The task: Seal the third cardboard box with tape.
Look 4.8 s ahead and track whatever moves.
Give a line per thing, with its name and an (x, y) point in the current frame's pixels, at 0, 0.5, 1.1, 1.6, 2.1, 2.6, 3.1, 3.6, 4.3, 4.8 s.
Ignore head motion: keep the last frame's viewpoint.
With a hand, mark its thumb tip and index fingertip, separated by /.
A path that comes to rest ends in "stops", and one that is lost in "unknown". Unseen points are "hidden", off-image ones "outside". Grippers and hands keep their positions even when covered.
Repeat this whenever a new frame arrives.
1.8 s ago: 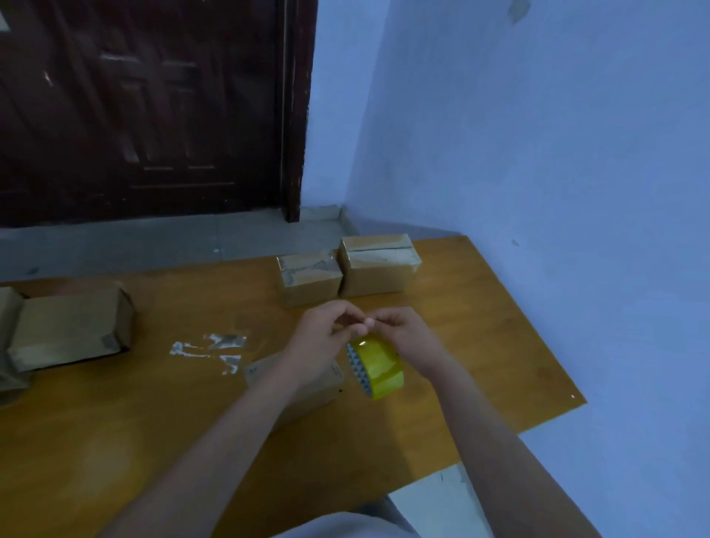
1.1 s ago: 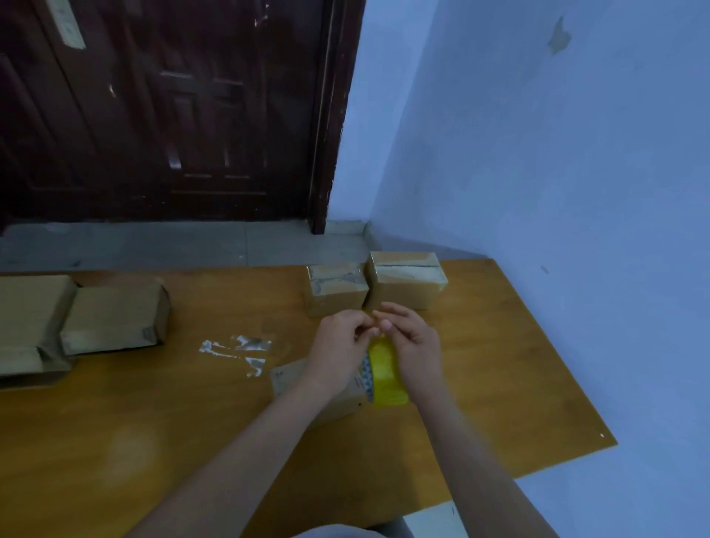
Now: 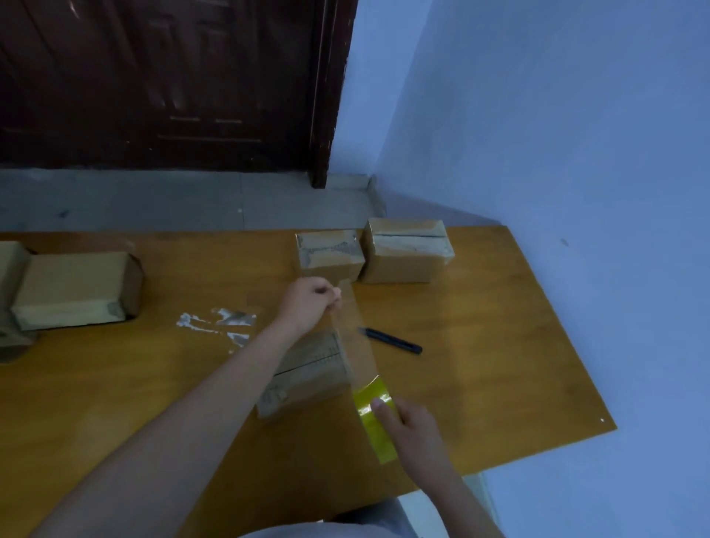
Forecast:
small cardboard box: (304, 375) (304, 375) (304, 375) (306, 373) (300, 334) stops
yellow tape roll: (377, 422) (374, 424) (361, 424) (353, 416) (339, 388) (349, 416) stops
black utility knife: (393, 341) (393, 341) (393, 341) (393, 341) (393, 341) (393, 341) (393, 341) (397, 353) (395, 357) (404, 354)
left hand: (336, 291)/(340, 305) (332, 301)/(333, 312) (334, 315)/(333, 321) (324, 327)/(313, 332) (333, 289)/(340, 285) (343, 371)/(330, 339) (351, 385)/(340, 318) (354, 385)/(337, 316) (356, 386)/(337, 316) (347, 350)/(338, 314)
right hand: (371, 397)/(396, 428) (369, 403)/(391, 431) (355, 404)/(374, 426) (349, 391)/(361, 412) (337, 364)/(334, 386) (350, 386)/(349, 412) (365, 354)/(380, 361) (399, 356)/(402, 351) (401, 364)/(404, 351) (346, 385)/(344, 384)

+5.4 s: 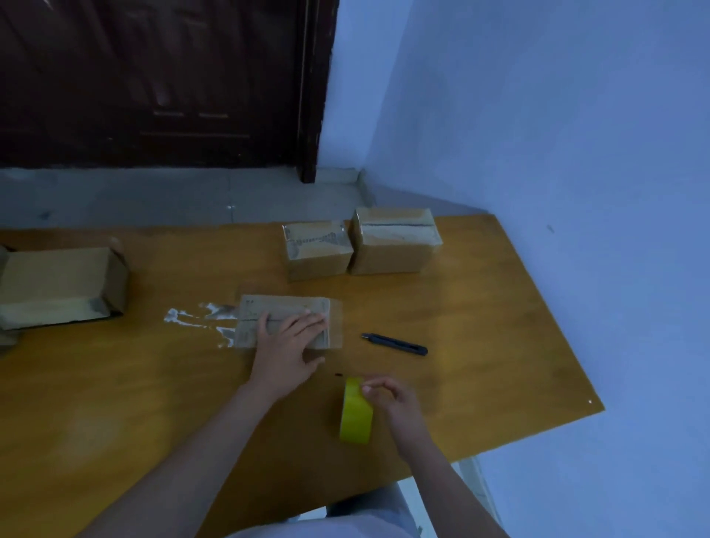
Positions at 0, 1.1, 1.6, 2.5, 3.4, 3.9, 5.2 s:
small cardboard box: (284, 325) (283, 327) (285, 328) (272, 324) (306, 340) (311, 345) (310, 352)
yellow tape roll: (356, 412) (363, 395) (362, 398) (353, 405) (391, 385) (392, 381) (400, 312)
left hand: (327, 362)/(325, 326) (352, 305)/(339, 313) (333, 344)/(338, 334) (315, 350)/(326, 318) (318, 368)/(320, 314) (347, 352)/(338, 298) (363, 279)/(369, 286)
right hand: (362, 391)/(362, 392) (368, 376)/(371, 377) (373, 377)/(374, 377) (364, 385)/(366, 386) (395, 362)/(398, 366) (389, 357)/(399, 362) (428, 315)/(429, 317)

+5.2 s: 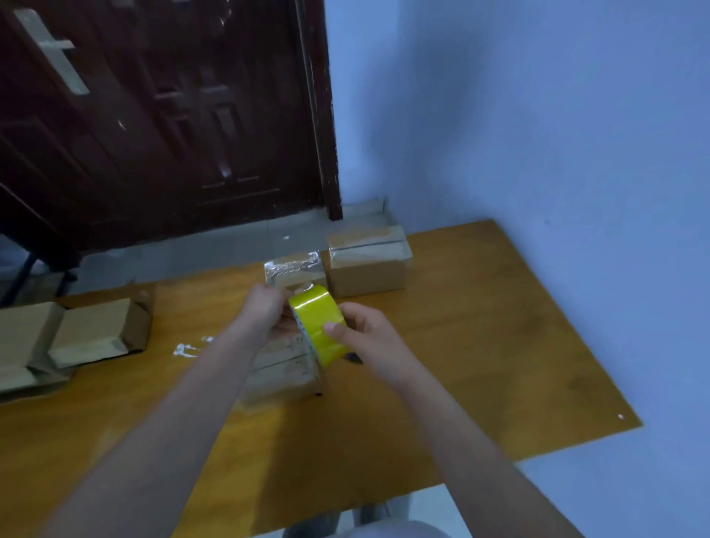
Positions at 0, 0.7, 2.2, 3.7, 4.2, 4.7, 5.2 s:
yellow tape roll: (317, 325) (311, 387) (310, 410) (310, 414) (308, 426) (309, 425) (308, 413)
left hand: (298, 299)/(297, 305) (283, 290)/(283, 298) (301, 304)/(301, 318) (292, 311)/(293, 320) (295, 316)/(298, 321) (298, 319)/(300, 326) (296, 334)/(294, 342)
right hand: (327, 324)/(321, 325) (308, 362)/(305, 379) (298, 377)/(319, 410) (309, 399)/(304, 409) (307, 411)/(300, 412) (309, 408)/(303, 417) (305, 397)/(298, 401)

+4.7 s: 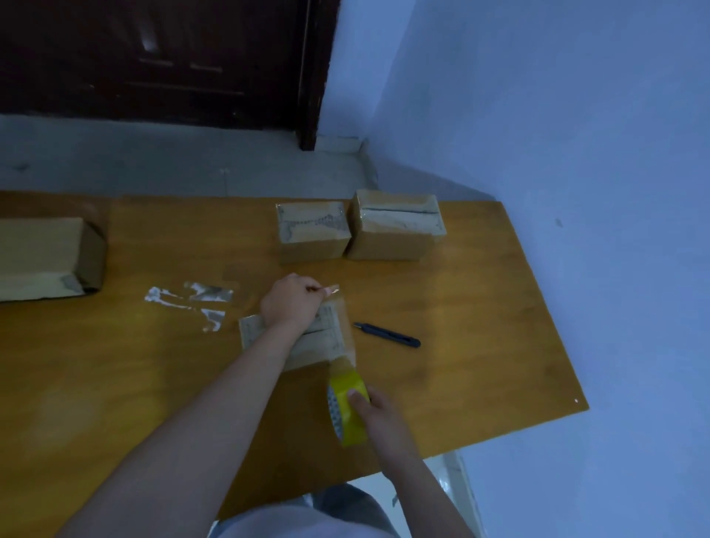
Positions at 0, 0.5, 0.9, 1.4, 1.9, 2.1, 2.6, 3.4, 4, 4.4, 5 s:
small cardboard box: (297, 338) (300, 337) (297, 327) (305, 329) (307, 328) (308, 327) (305, 328) (306, 329) (296, 327) stops
yellow tape roll: (347, 407) (342, 391) (342, 378) (351, 414) (351, 412) (351, 411) (351, 410) (352, 411) (362, 414) (365, 398) (382, 388)
black utility knife: (388, 335) (388, 335) (388, 335) (388, 335) (383, 333) (380, 335) (378, 349) (413, 345) stops
left hand: (328, 282)/(324, 288) (318, 297)/(311, 303) (333, 301)/(328, 303) (355, 375)/(328, 305) (351, 381)/(338, 306) (351, 380)/(338, 305) (352, 378)/(338, 303) (356, 367)/(338, 303) (329, 371)/(323, 332) (344, 304)/(316, 279) (347, 288)/(337, 293)
right hand: (348, 389)/(338, 396) (336, 373)/(331, 378) (337, 362)/(338, 367) (346, 392)/(349, 408) (390, 333)/(400, 311) (393, 338)/(393, 329) (389, 347)/(383, 346) (335, 377)/(335, 377) (360, 383)/(356, 381) (364, 366)/(363, 363) (381, 358)/(383, 354)

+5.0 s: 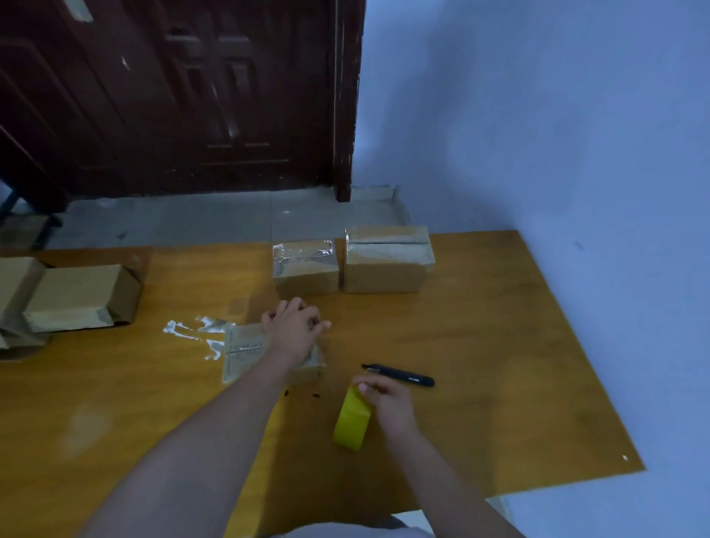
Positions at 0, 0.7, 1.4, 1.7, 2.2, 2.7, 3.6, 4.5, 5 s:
small cardboard box: (271, 355) (266, 351) (267, 351) (273, 353) (275, 326) (289, 359) stops
yellow tape roll: (353, 418) (350, 420) (346, 431) (353, 423) (337, 412) (331, 449) (276, 384) (254, 326) (341, 351)
left hand: (327, 318)/(319, 323) (313, 380)/(312, 365) (317, 342)/(322, 340) (233, 312)/(238, 307) (227, 313)/(218, 319) (214, 397)/(223, 354) (262, 311)/(252, 318) (221, 288)/(212, 306) (203, 344)/(209, 343)
right hand: (355, 387)/(353, 382) (352, 388)/(345, 385) (349, 402)/(342, 398) (338, 385)/(335, 385) (315, 386)/(315, 372) (313, 415)/(306, 396) (263, 327)/(261, 330) (273, 317)/(262, 311) (324, 335)/(337, 344)

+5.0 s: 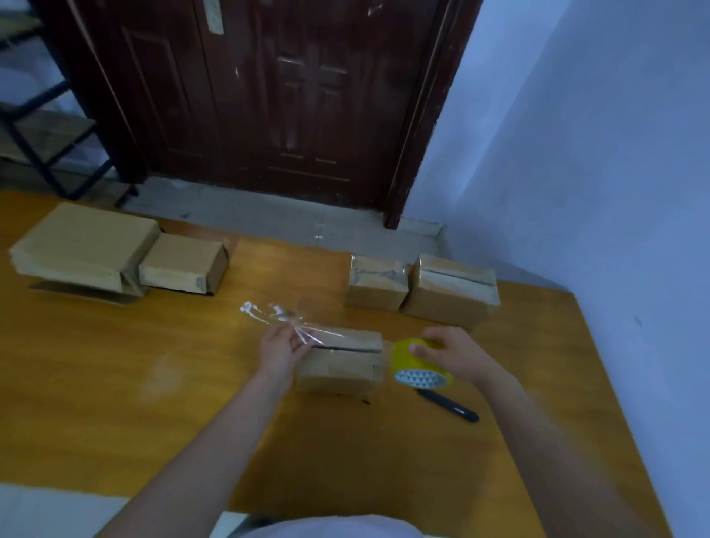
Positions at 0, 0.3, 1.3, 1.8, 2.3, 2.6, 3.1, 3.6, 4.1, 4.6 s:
small cardboard box: (341, 361) (341, 361) (341, 361) (341, 361) (336, 361) (331, 363) (315, 347) (315, 346) (317, 345) (320, 345)
yellow tape roll: (419, 364) (426, 356) (398, 360) (399, 361) (395, 364) (390, 382) (359, 407) (359, 424) (358, 435) (366, 428)
left hand: (293, 329)/(301, 329) (296, 326)/(305, 334) (281, 317)/(286, 333) (274, 337)/(278, 353) (290, 350)/(294, 361) (292, 349)/(297, 346) (336, 340)/(317, 325) (340, 340)/(323, 318) (365, 389)/(333, 353) (379, 407)/(335, 349)
right hand: (406, 346)/(417, 356) (407, 341)/(419, 331) (378, 346)/(389, 337) (376, 346)/(389, 340) (375, 348)/(387, 341) (371, 362)/(381, 357) (364, 402)/(358, 387) (355, 396)/(365, 420) (360, 391)/(348, 411) (433, 408)/(446, 392)

